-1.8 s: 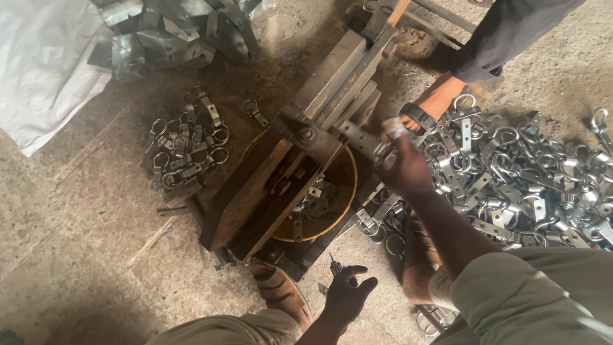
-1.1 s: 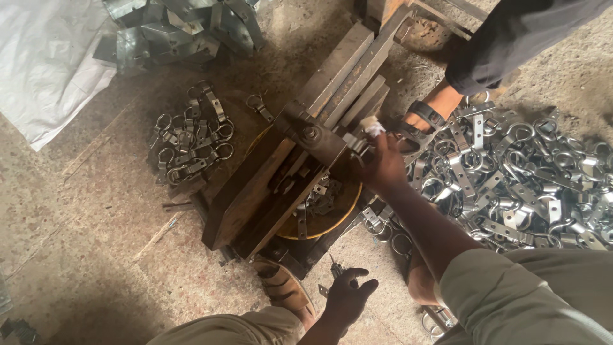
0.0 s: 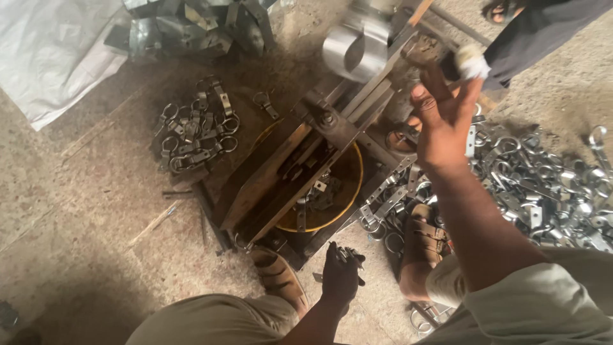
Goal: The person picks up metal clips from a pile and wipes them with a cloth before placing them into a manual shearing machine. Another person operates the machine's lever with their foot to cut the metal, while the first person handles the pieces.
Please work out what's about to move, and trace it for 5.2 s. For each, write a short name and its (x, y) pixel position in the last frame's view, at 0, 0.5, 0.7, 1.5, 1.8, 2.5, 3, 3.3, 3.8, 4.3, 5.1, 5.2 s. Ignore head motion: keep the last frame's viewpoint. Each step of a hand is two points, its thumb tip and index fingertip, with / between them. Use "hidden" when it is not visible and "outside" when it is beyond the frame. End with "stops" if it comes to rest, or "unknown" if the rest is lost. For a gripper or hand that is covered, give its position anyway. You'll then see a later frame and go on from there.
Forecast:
steel ring clip with perforated tab: (343, 255) (348, 240) (394, 181) (365, 143) (363, 156) (360, 155) (363, 154) (364, 152) (362, 154) (362, 153) (376, 140) (383, 134)
left hand: (355, 260)/(334, 241) (364, 266)/(352, 238) (361, 266)/(353, 242) (367, 274)/(356, 255) (368, 273)/(357, 254) (368, 273)/(357, 255) (371, 275)/(356, 257) stops
right hand: (423, 100)/(467, 68) (357, 233)/(361, 219) (382, 187)/(403, 168) (362, 154)/(379, 126) (356, 164)/(368, 143) (358, 170)/(370, 148) (360, 169)/(370, 149) (359, 167)/(370, 146) (359, 167)/(371, 148) (358, 167)/(372, 147) (374, 157)/(388, 135) (380, 150)/(396, 129)

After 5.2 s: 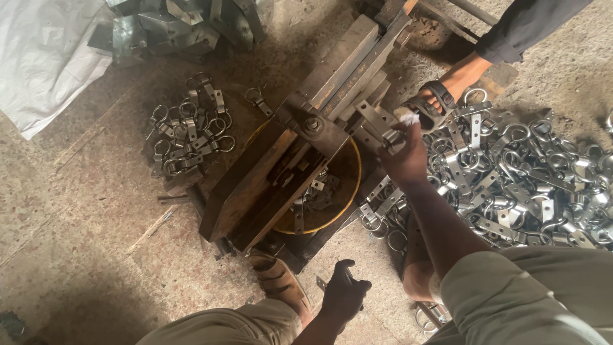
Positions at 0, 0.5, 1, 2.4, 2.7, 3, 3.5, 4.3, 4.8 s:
steel ring clip with perforated tab: (383, 129) (365, 127) (350, 150) (382, 151) (391, 92) (283, 118) (134, 155) stops
steel ring clip with perforated tab: hidden hidden hidden hidden (356, 270) (360, 261) (359, 228) (382, 192) (377, 143)
left hand: (369, 285)/(353, 264) (367, 284)/(352, 264) (369, 284)/(353, 265) (361, 276)/(350, 265) (371, 279)/(357, 259) (365, 270)/(367, 266) (369, 278)/(373, 266) (379, 289)/(375, 268) (370, 290)/(365, 279)
right hand: (380, 148)/(397, 125) (361, 141)/(380, 114) (345, 160)/(357, 133) (380, 164)/(378, 154) (416, 134)/(438, 109) (379, 194)/(399, 174) (351, 244)/(362, 211) (373, 205)/(400, 186) (374, 162)/(399, 136)

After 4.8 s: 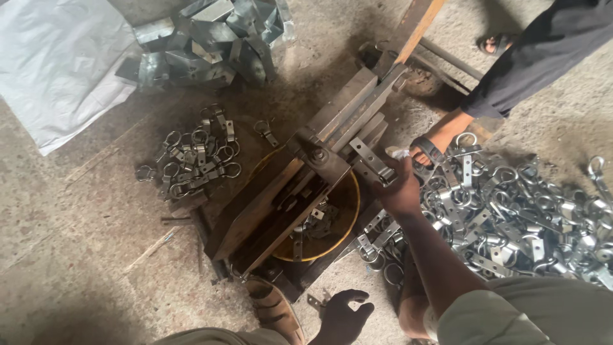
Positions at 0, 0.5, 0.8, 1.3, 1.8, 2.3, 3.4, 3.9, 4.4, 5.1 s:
steel ring clip with perforated tab: (376, 165) (362, 171) (361, 181) (355, 182) (361, 178) (377, 152) (355, 173) (372, 118) hidden hidden
steel ring clip with perforated tab: hidden hidden hidden hidden hidden hidden hidden hidden (359, 269) (367, 210)
left hand: (370, 308)/(365, 297) (376, 304)/(371, 294) (378, 303)/(372, 293) (378, 302)/(372, 293) (379, 303)/(373, 293) (380, 303)/(374, 294) (378, 300)/(372, 295) (366, 287)/(367, 291) (385, 304)/(387, 295) (384, 246)/(387, 243)
right hand: (374, 183)/(396, 159) (358, 188)/(375, 167) (355, 191)/(368, 175) (352, 198)/(361, 171) (358, 191)/(366, 170) (374, 171)/(388, 149) (343, 193)/(352, 164) (411, 143)/(438, 126) (370, 277)/(365, 257) (372, 198)/(381, 176)

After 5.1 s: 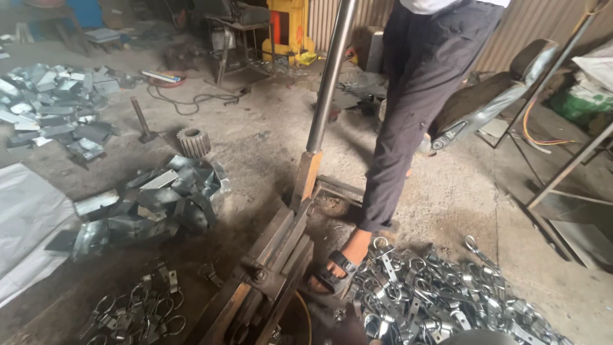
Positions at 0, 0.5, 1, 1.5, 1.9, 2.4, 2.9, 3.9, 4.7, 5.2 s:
steel ring clip with perforated tab: (330, 288) (324, 248) (317, 262) (314, 267) (318, 266) (329, 242) (312, 253) (314, 260) (173, 311) outside
steel ring clip with perforated tab: hidden hidden hidden hidden hidden hidden hidden hidden outside (337, 334)
left hand: (351, 313)/(353, 311) outside outside outside outside outside outside outside outside/(371, 340) outside
right hand: (330, 274)/(331, 253) (325, 262)/(338, 238) (315, 275)/(323, 254) (315, 280)/(317, 258) (316, 278)/(325, 260) (329, 257)/(339, 239) (309, 262)/(314, 242) (314, 275)/(317, 250) (338, 326)/(342, 304) (333, 335)/(331, 320)

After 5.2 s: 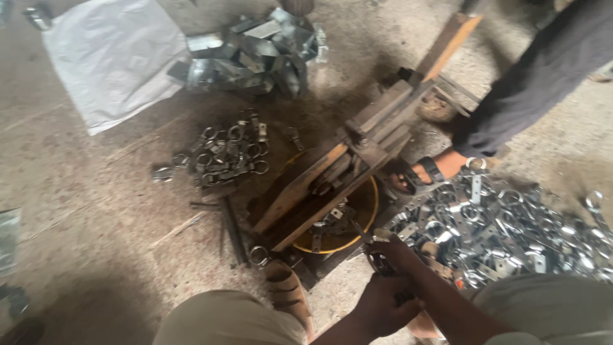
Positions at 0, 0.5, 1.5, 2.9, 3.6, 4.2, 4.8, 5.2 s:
steel ring clip with perforated tab: (373, 251) (394, 212) (383, 178) (381, 185) (380, 184) (381, 185) (375, 183) (374, 184)
left hand: (420, 307)/(418, 296) (408, 304)/(405, 300) (404, 289)/(402, 284) (407, 286)/(405, 283) (406, 285)/(405, 282) (406, 285)/(405, 282) (319, 172)/(310, 164) (293, 148)/(286, 154)
right hand: (369, 250)/(370, 237) (378, 228)/(396, 214) (381, 193)/(390, 172) (378, 198)/(385, 178) (378, 201)/(384, 179) (378, 201)/(386, 182) (370, 202)/(388, 173) (372, 198)/(388, 177)

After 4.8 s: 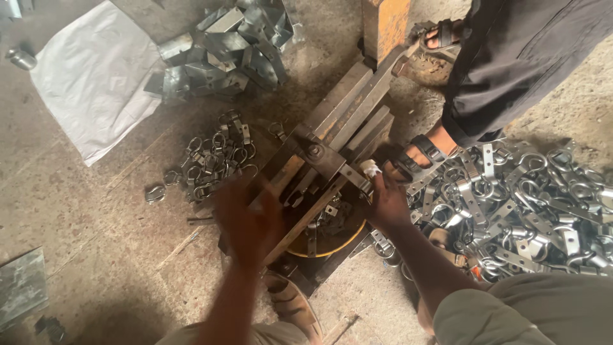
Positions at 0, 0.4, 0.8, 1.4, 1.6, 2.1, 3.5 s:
steel ring clip with perforated tab: (360, 182) (360, 183) (357, 179) (356, 178) (356, 181) (378, 160) (351, 179)
left hand: (274, 192)/(265, 183) (250, 164)/(247, 169) (245, 166)/(244, 169) (240, 169)/(240, 174) (239, 169)/(239, 178) (240, 169)/(241, 177) (242, 170)/(244, 176)
right hand: (358, 203)/(373, 170) (359, 198)/(374, 173) (358, 198)/(376, 172) (359, 196)/(373, 175) (357, 197)/(373, 174) (373, 177)/(393, 157) (346, 194)/(363, 179)

